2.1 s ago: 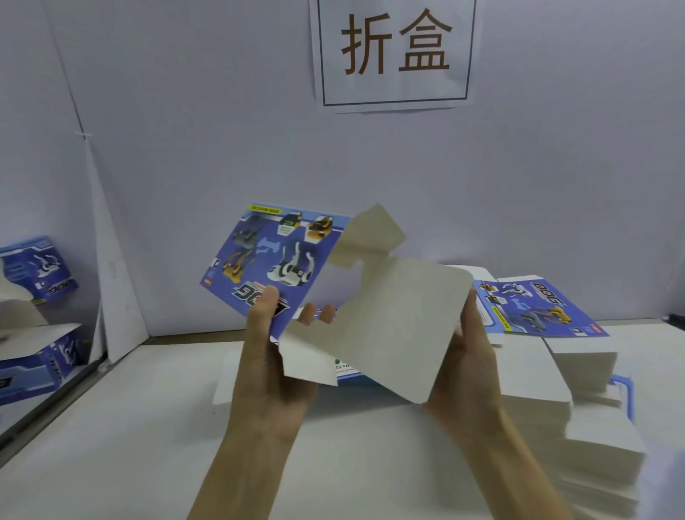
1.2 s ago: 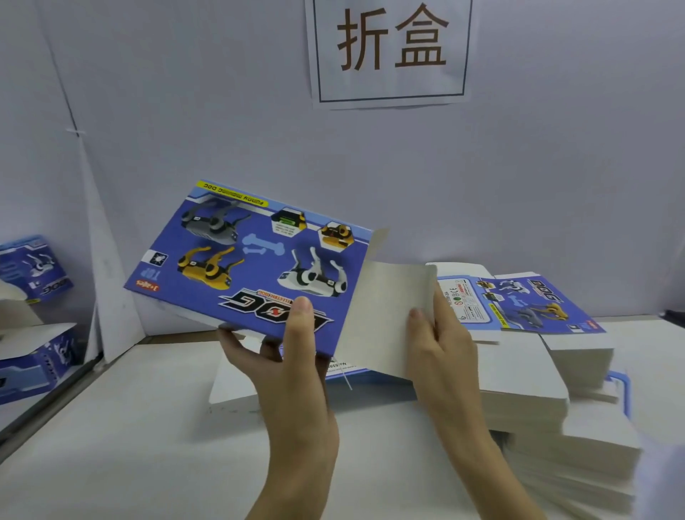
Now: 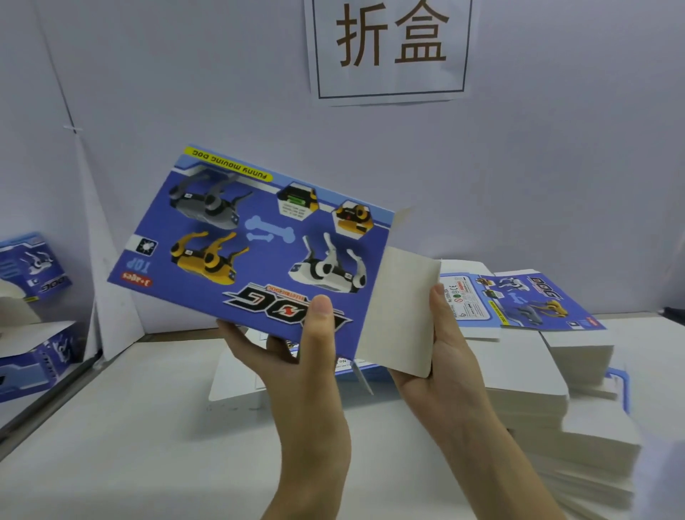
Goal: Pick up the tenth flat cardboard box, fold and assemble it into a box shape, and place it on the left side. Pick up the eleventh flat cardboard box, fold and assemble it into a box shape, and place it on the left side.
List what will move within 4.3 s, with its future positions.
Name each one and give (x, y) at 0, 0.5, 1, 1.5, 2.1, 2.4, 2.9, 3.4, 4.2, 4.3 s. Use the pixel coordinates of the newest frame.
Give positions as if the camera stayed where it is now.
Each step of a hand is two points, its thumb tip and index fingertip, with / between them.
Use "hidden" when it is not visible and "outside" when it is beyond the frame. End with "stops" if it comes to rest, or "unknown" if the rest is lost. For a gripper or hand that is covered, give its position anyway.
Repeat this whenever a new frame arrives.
blue robot dog cardboard box: (268, 252) (294, 242) (151, 273) outside hidden hidden hidden hidden hidden hidden
blue robot dog cardboard box: (348, 367) (348, 367) (327, 340) (319, 347) (315, 349) (272, 271) (316, 289) (329, 292) (365, 323) (364, 326)
left hand: (327, 299)/(240, 286) (333, 313)/(307, 274) (186, 309)/(146, 296) (205, 297)/(209, 282) (301, 373)/(315, 345) (228, 305)/(229, 273) (280, 302)/(254, 254) (292, 298)/(258, 248) (327, 335)/(296, 302) (312, 336)/(289, 301)
right hand: (431, 288)/(408, 280) (419, 289)/(393, 293) (344, 376)/(322, 340) (342, 378)/(318, 345) (337, 371)/(328, 359) (389, 316)/(400, 273) (396, 298)/(399, 274) (369, 303)/(394, 271) (397, 308)/(390, 318) (400, 319)/(385, 322)

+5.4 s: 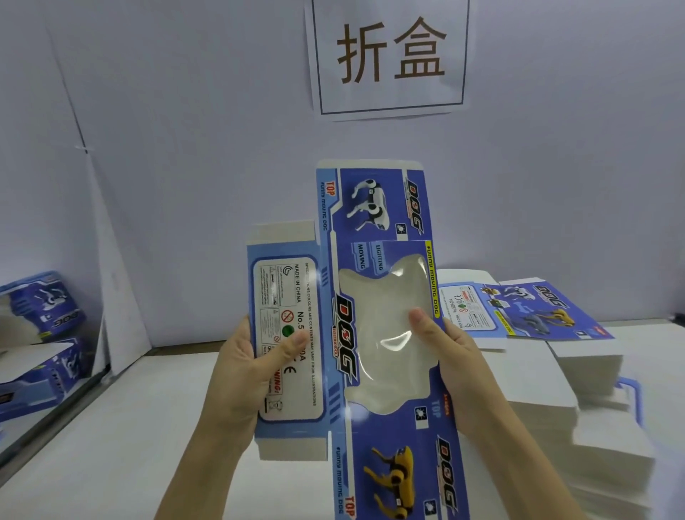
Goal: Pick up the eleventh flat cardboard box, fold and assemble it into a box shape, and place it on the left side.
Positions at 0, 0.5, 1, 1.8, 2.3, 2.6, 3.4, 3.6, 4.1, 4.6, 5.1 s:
blue robot dog cardboard box: (366, 338) (352, 294) (333, 320) (373, 339) (386, 390) (385, 396) (370, 406) (374, 405) (374, 405) (369, 369) (365, 367)
left hand: (300, 338)/(289, 309) (412, 357)/(328, 277) (267, 299)/(275, 285) (347, 397)/(323, 292) (355, 366)/(309, 271) (351, 373)/(316, 275) (329, 377)/(312, 311) (336, 374)/(321, 310) (335, 380)/(323, 317) (392, 384)/(355, 273) (407, 423)/(371, 318)
right hand: (415, 320)/(396, 317) (400, 322)/(362, 290) (394, 312)/(419, 266) (401, 369)/(393, 319) (418, 336)/(433, 254) (413, 338)/(424, 255) (402, 344)/(403, 299) (409, 342)/(408, 291) (406, 345)/(406, 299) (395, 333)/(388, 274) (448, 286)/(474, 243)

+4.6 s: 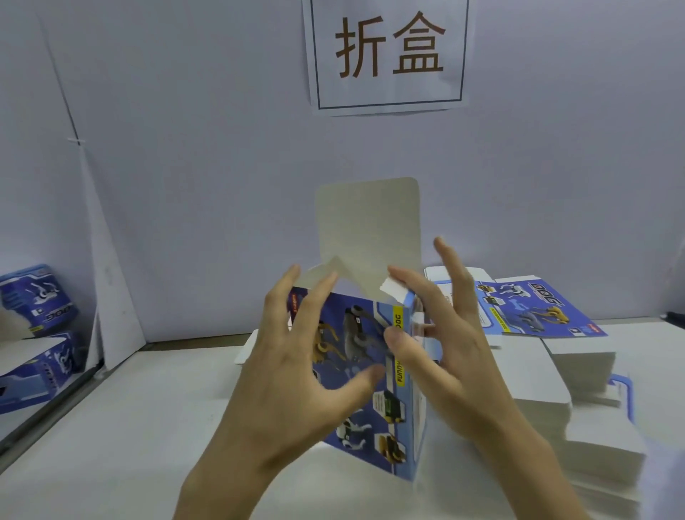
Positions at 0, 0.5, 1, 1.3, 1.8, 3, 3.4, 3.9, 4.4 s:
blue robot dog cardboard box: (364, 365) (360, 362) (342, 370) (335, 370) (318, 360) (306, 354) (313, 364) (314, 359) (324, 361)
left hand: (388, 380)/(351, 268) (402, 418)/(367, 313) (392, 441)/(359, 332) (405, 443)/(384, 340) (388, 429)/(380, 347) (369, 394)/(358, 331) (384, 407)/(375, 334) (397, 402)/(379, 329) (407, 405)/(378, 304)
right hand: (390, 328)/(385, 270) (445, 282)/(471, 239) (459, 278)/(470, 245) (507, 261)/(477, 279) (446, 283)/(411, 290) (383, 329)/(382, 254) (406, 294)/(385, 263) (383, 309)/(372, 282) (384, 353)/(355, 294)

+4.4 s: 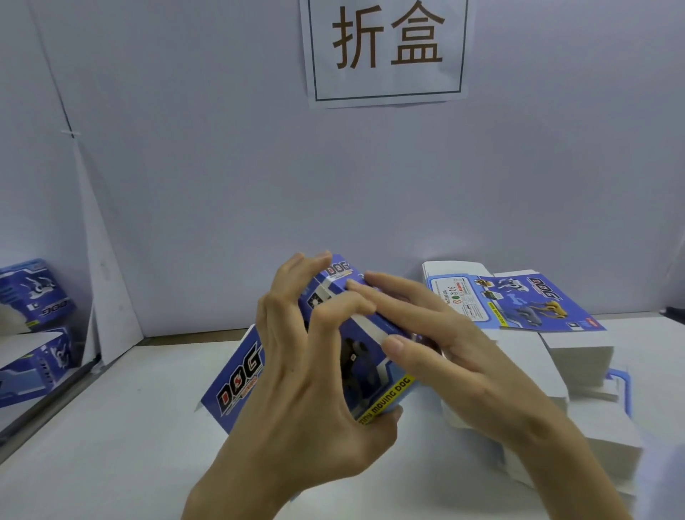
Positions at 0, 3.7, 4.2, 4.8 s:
blue robot dog cardboard box: (316, 354) (339, 333) (347, 307) (364, 296)
left hand: (401, 399)/(372, 297) (258, 296)/(310, 302) (293, 296)/(289, 271) (299, 322)/(301, 288)
right hand: (377, 346)/(347, 286) (376, 311)/(358, 308) (384, 311)/(374, 301) (427, 282)/(420, 310)

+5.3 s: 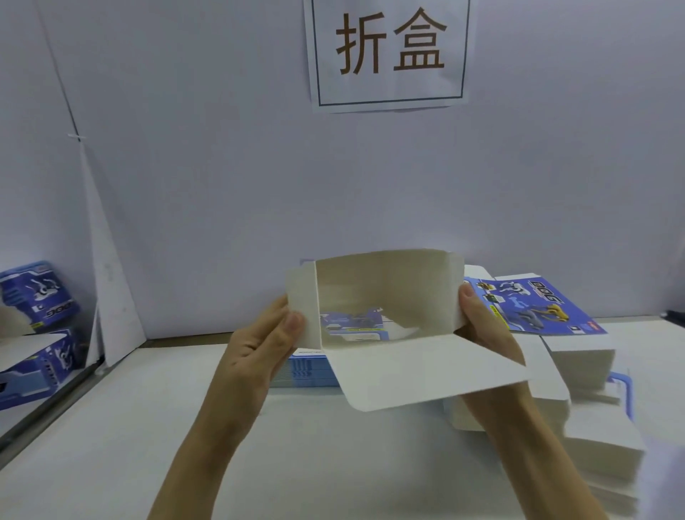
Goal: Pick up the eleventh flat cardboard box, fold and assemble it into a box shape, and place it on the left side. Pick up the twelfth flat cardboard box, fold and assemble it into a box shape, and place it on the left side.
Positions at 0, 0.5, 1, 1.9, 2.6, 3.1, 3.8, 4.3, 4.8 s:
blue robot dog cardboard box: (385, 302) (381, 299) (348, 281) (337, 278) (344, 291) (289, 423) outside hidden hidden
blue robot dog cardboard box: (350, 352) (350, 352) (350, 352) (350, 352) (350, 352) (350, 352) (350, 352) (316, 333) (320, 355)
left hand: (305, 319)/(323, 289) (303, 311)/(337, 322) (331, 335)/(328, 289) (326, 332)/(333, 297) (299, 291)/(330, 289) unknown
right hand: (460, 286)/(437, 284) (472, 279)/(440, 292) (387, 335)/(387, 324) (342, 386)/(358, 381) (370, 317)/(365, 340) (417, 294)/(407, 324) (341, 390)/(343, 347) (364, 361)/(348, 342) (352, 411)/(350, 392)

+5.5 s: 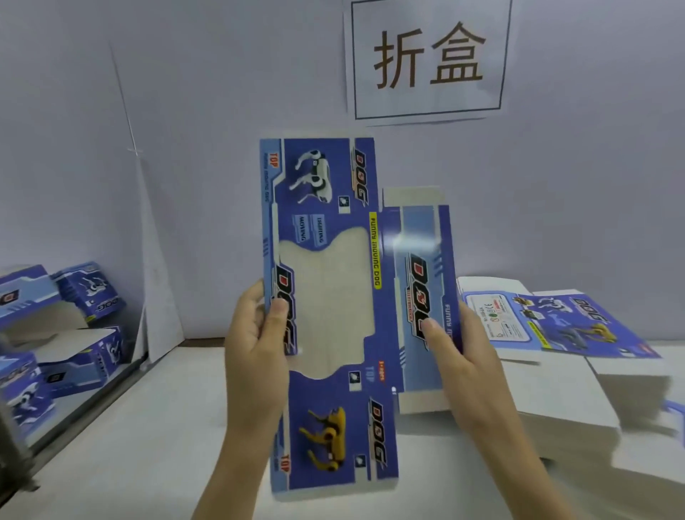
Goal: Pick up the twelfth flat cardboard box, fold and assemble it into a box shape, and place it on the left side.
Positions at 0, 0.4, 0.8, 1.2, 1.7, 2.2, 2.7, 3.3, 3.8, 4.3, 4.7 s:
blue robot dog cardboard box: (342, 309) (377, 319) (391, 324) (397, 340) (398, 342) (405, 343) (401, 295) (399, 354) (401, 350) (412, 368) (404, 369)
left hand: (279, 295)/(285, 273) (319, 308)/(290, 264) (346, 315)/(327, 274) (340, 330)/(318, 316) (333, 330)/(324, 312) (336, 332)/(323, 312) (410, 329)/(368, 267) (347, 349)/(355, 307) (390, 363)/(360, 304) (361, 304)/(405, 317) (367, 349)/(377, 317)
right hand: (424, 319)/(428, 294) (430, 316)/(452, 282) (390, 340)/(389, 318) (429, 342)/(420, 338) (451, 322)/(425, 324) (451, 313)/(440, 328) (384, 339)/(406, 290) (451, 316)/(443, 282) (429, 360)/(429, 276) (486, 299)/(454, 294) (440, 356)/(422, 304)

